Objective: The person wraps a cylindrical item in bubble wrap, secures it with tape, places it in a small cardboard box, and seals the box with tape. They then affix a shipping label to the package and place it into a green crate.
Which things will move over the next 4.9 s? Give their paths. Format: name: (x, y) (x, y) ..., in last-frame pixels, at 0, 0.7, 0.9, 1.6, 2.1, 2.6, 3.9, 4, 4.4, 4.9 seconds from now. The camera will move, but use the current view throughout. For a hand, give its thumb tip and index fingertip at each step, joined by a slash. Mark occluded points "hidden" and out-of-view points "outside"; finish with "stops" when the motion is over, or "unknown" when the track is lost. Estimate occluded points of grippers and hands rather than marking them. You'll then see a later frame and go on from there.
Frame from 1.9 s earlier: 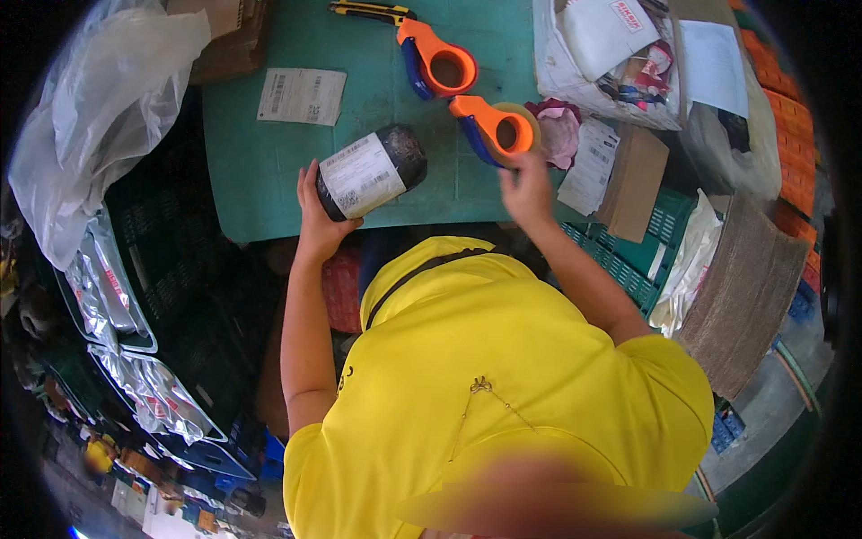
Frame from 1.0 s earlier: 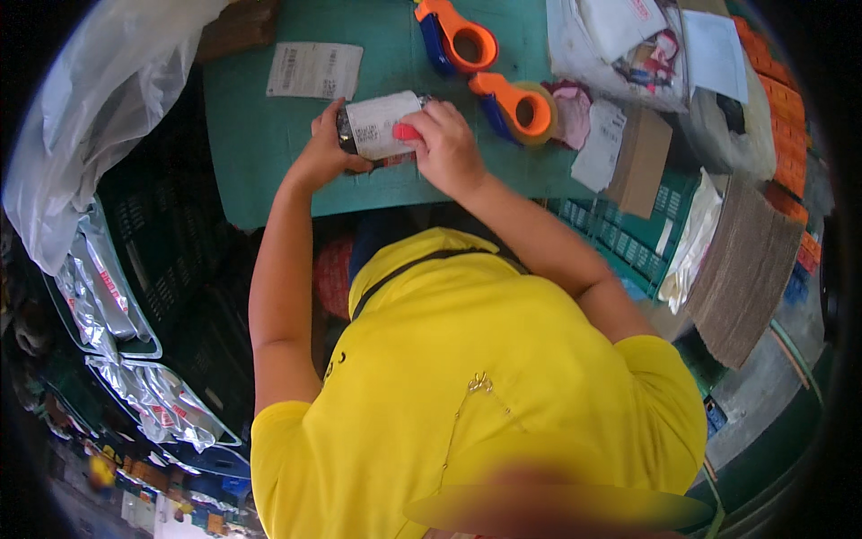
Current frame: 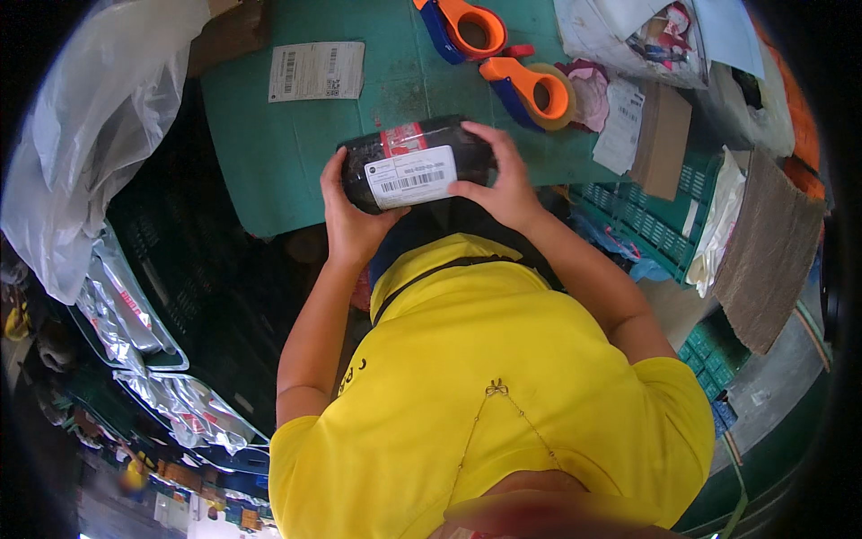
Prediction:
black wrapped parcel with label: (415, 163) (530, 159) (543, 167) (540, 158) (530, 159) (518, 164) outside outside outside outside
white shipping label: (317, 71) (317, 71) (317, 71) (317, 71) (317, 71) (317, 71) (317, 71) (317, 71) (282, 93) (269, 96)
left hand: (408, 208)/(342, 150) (446, 131)/(420, 72) (467, 127)/(441, 73) (432, 80)/(433, 66) (413, 81)/(417, 67) (409, 95)/(403, 80) (319, 154)/(312, 149) (314, 154)/(303, 146) (287, 138)/(289, 113) (322, 122)/(326, 86)
right hand: (453, 186)/(469, 122) (634, 191)/(616, 138) (649, 203)/(620, 154) (664, 198)/(622, 158) (661, 202)/(616, 157) (645, 201)/(600, 156) outside outside (417, 22)/outside (777, 263)/(798, 284)

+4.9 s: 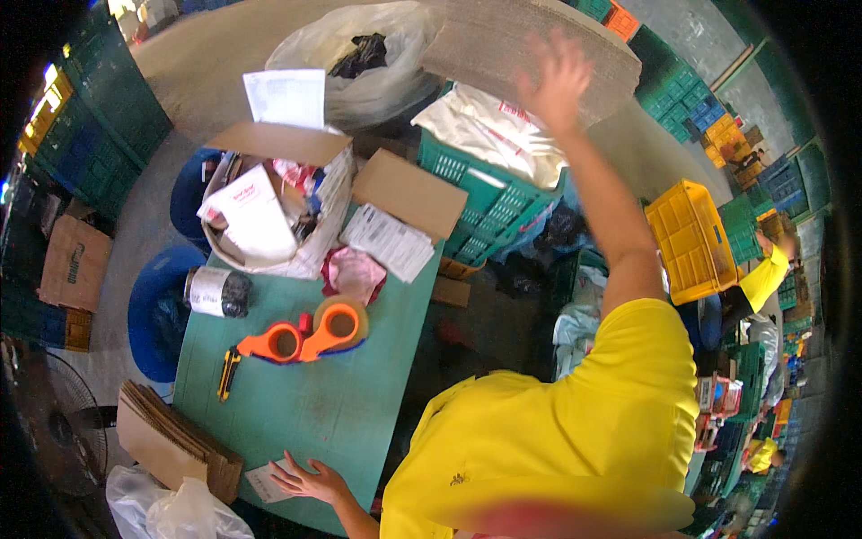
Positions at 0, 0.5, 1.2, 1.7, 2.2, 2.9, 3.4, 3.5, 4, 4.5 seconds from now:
brown cardboard sheet: hidden hidden (313, 446) (317, 406) stops
pale plastic pouch with red label: hidden hidden hidden (633, 327) (628, 335) (644, 312) (666, 278) (648, 290) (614, 425) (324, 475)
left hand: (307, 464)/(284, 452) (406, 363)/(384, 348) (316, 471)/(297, 471) (320, 353)/(277, 352) (445, 331)/(440, 291) (475, 325)/(466, 305) (584, 279)/(575, 280) (589, 284)/(584, 277) (509, 413)/(480, 402) (383, 474)/(374, 472)
right hand: (514, 72)/(528, 37) (586, 17)/(576, 0) (269, 380)/(258, 361) (522, 340)/(519, 335) (605, 334)/(617, 333) (628, 317)/(628, 310) (693, 327)/(689, 325) (703, 269)/(695, 274) (493, 345)/(452, 333) (390, 398)/(356, 384)

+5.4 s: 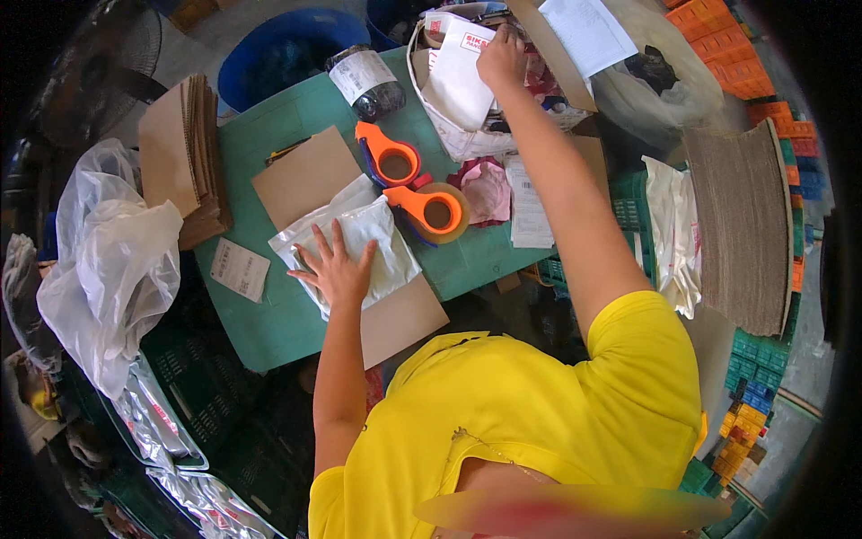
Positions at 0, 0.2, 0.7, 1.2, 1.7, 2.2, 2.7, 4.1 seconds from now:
orange dispenser with clear tape: (431, 212) (431, 212) (431, 212) (431, 212) (431, 212) (431, 212) (431, 212) (359, 280)
brown cardboard sheet: (347, 247) (347, 247) (347, 247) (347, 247) (347, 247) (356, 251) (348, 284) (356, 292)
pale plastic pouch with red label: (345, 247) (346, 247) (344, 232) (299, 252) (347, 246) (350, 252) (335, 250) hidden
white packet with red print: (462, 74) (464, 72) (415, 320) (374, 267) (421, 318) (394, 307) hidden hidden
left hand: (372, 243)/(333, 221) (371, 248)/(334, 226) (350, 196)/(330, 180) (352, 257)/(354, 248) (369, 281)/(353, 236) (300, 177)/(277, 155) (307, 222)/(318, 198) (372, 315)/(360, 289)
right hand: (484, 34)/(502, 27) (488, 43)/(495, 33) (413, 282)/(413, 264) (394, 252)/(378, 230) (433, 304)/(434, 299) (447, 324)/(422, 308) (394, 271)/(401, 268) (354, 243)/(349, 250)

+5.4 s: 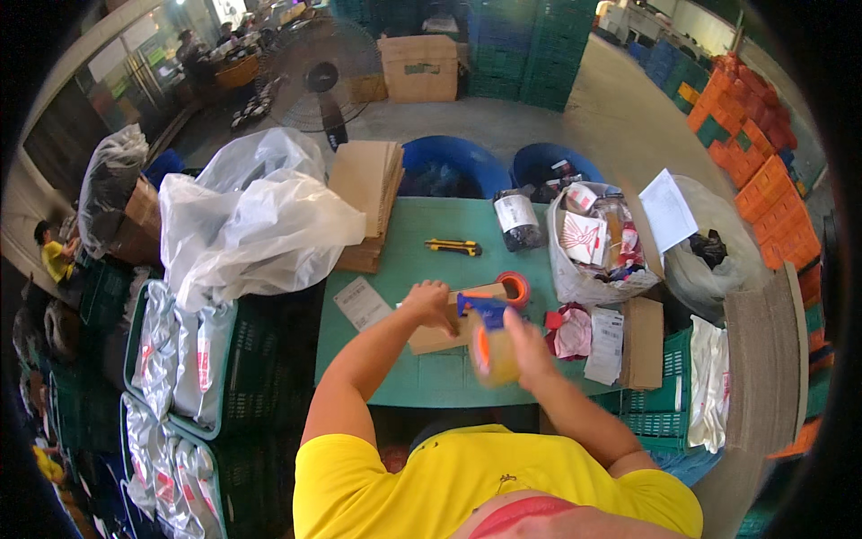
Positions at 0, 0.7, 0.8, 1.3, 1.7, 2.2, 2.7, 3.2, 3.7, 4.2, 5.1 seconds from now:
orange dispenser with clear tape: (492, 344) (504, 328) (468, 361) (472, 409) (472, 344) (476, 361) (525, 382) (562, 376) stops
orange dispenser with red tape: (510, 290) (510, 290) (510, 290) (510, 290) (510, 290) (510, 290) (510, 290) (502, 308) (520, 281) (530, 341) (505, 296)
brown cardboard sheet: (447, 323) (459, 354) (454, 364) (461, 326) (464, 364) (460, 339) (449, 328) (454, 358) (463, 357) stops
left hand: (451, 339)/(444, 294) (450, 394)/(455, 351) (450, 410)/(450, 389) (433, 324)/(423, 303) (449, 407)/(441, 388) (435, 356)/(425, 333) (424, 314)/(419, 305) (444, 365)/(439, 358) (477, 359)/(473, 358) (491, 337)/(519, 349) (433, 275)/(413, 262)
right hand: (512, 319)/(491, 333) (511, 333)/(508, 333) (464, 342)/(469, 350) (492, 384)/(477, 397) (463, 331)/(465, 332) (478, 352)/(463, 363) (499, 397)/(520, 392) (496, 284)/(484, 276) (545, 271)/(544, 258) (555, 335)/(555, 311) (515, 321)/(523, 313)

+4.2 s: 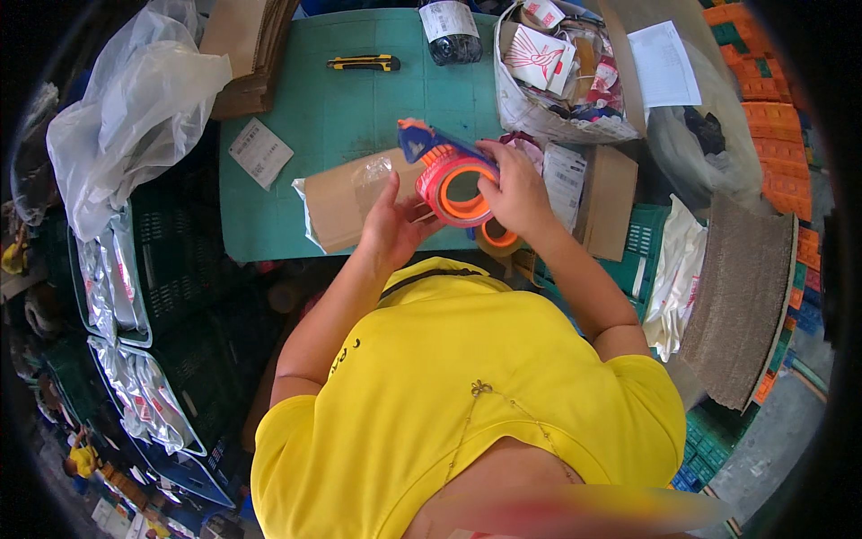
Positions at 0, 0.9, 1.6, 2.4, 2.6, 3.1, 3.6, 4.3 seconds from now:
orange dispenser with red tape: (453, 178) (426, 118) (446, 126) stops
yellow and black utility knife: (364, 63) (364, 63) (367, 41) (532, 77) stops
black bubble wrap sheet: hidden hidden hidden hidden hidden (549, 343) (527, 327) (585, 352)
left hand: (395, 173)/(436, 188) (330, 100)/(307, 88) (285, 230)/(261, 226) (331, 156)/(284, 135) (471, 173)/(447, 138) (623, 339)/(648, 329) (628, 317)/(651, 317) (598, 363)/(630, 347)
right hand: (481, 176)/(483, 144) (435, 150)/(446, 141) (381, 65)/(385, 45) (573, 253)/(581, 250) (572, 294)/(578, 293) (510, 345)/(515, 344) (501, 330)/(511, 334) (547, 363)/(542, 345)

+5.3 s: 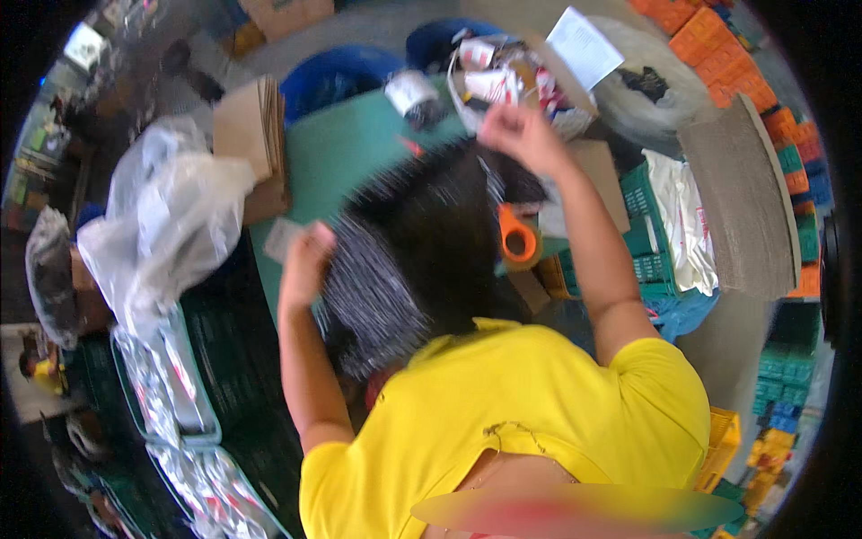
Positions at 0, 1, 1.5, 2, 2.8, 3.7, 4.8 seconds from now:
brown cardboard sheet: (413, 246) (413, 246) (413, 246) (413, 246) (499, 255) (384, 264) hidden
black bubble wrap sheet: (411, 256) (295, 324) (262, 449) (332, 250) (356, 233) (383, 278) (360, 235)
left hand: (328, 233)/(334, 237) (245, 358)/(251, 348) (258, 403)/(263, 385) (277, 184)/(284, 176) (388, 270)/(372, 254) (402, 337)/(401, 325) (355, 263)/(331, 241)
right hand: (485, 136)/(489, 133) (393, 316)/(348, 288) (311, 420)/(270, 393) (443, 185)/(447, 170) (545, 215)/(548, 222) (396, 215)/(404, 216) (355, 209)/(350, 199)

